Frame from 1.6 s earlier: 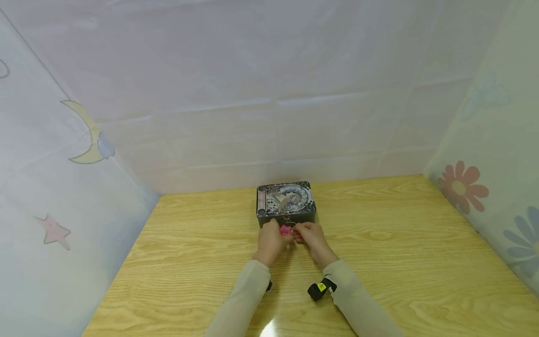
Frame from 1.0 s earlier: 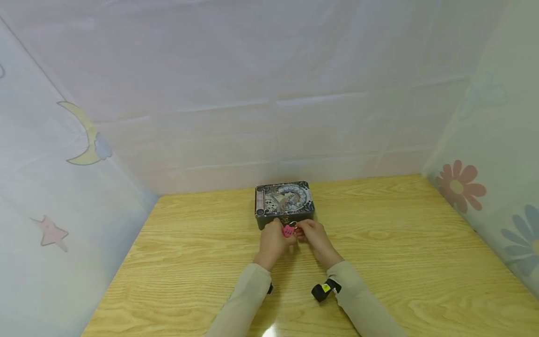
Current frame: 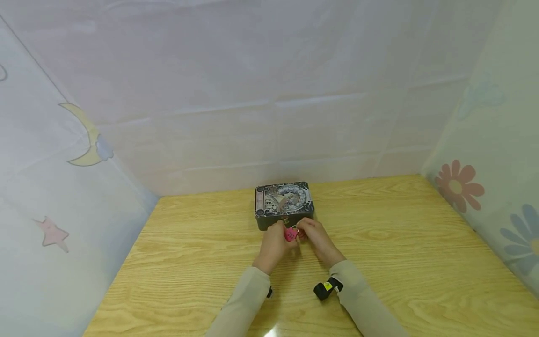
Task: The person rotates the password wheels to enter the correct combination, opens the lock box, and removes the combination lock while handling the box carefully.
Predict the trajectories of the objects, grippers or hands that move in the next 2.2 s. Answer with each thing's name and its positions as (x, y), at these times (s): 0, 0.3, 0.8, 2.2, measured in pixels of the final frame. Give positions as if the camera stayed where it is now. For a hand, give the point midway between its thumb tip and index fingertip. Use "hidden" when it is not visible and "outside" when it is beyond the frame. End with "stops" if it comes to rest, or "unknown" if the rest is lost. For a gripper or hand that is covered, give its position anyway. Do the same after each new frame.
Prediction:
pink combination padlock: (291, 233) (290, 233) (292, 232) (331, 238)
left hand: (296, 240) (295, 238) (296, 236) (336, 244)
right hand: (303, 228) (303, 227) (302, 230) (341, 233)

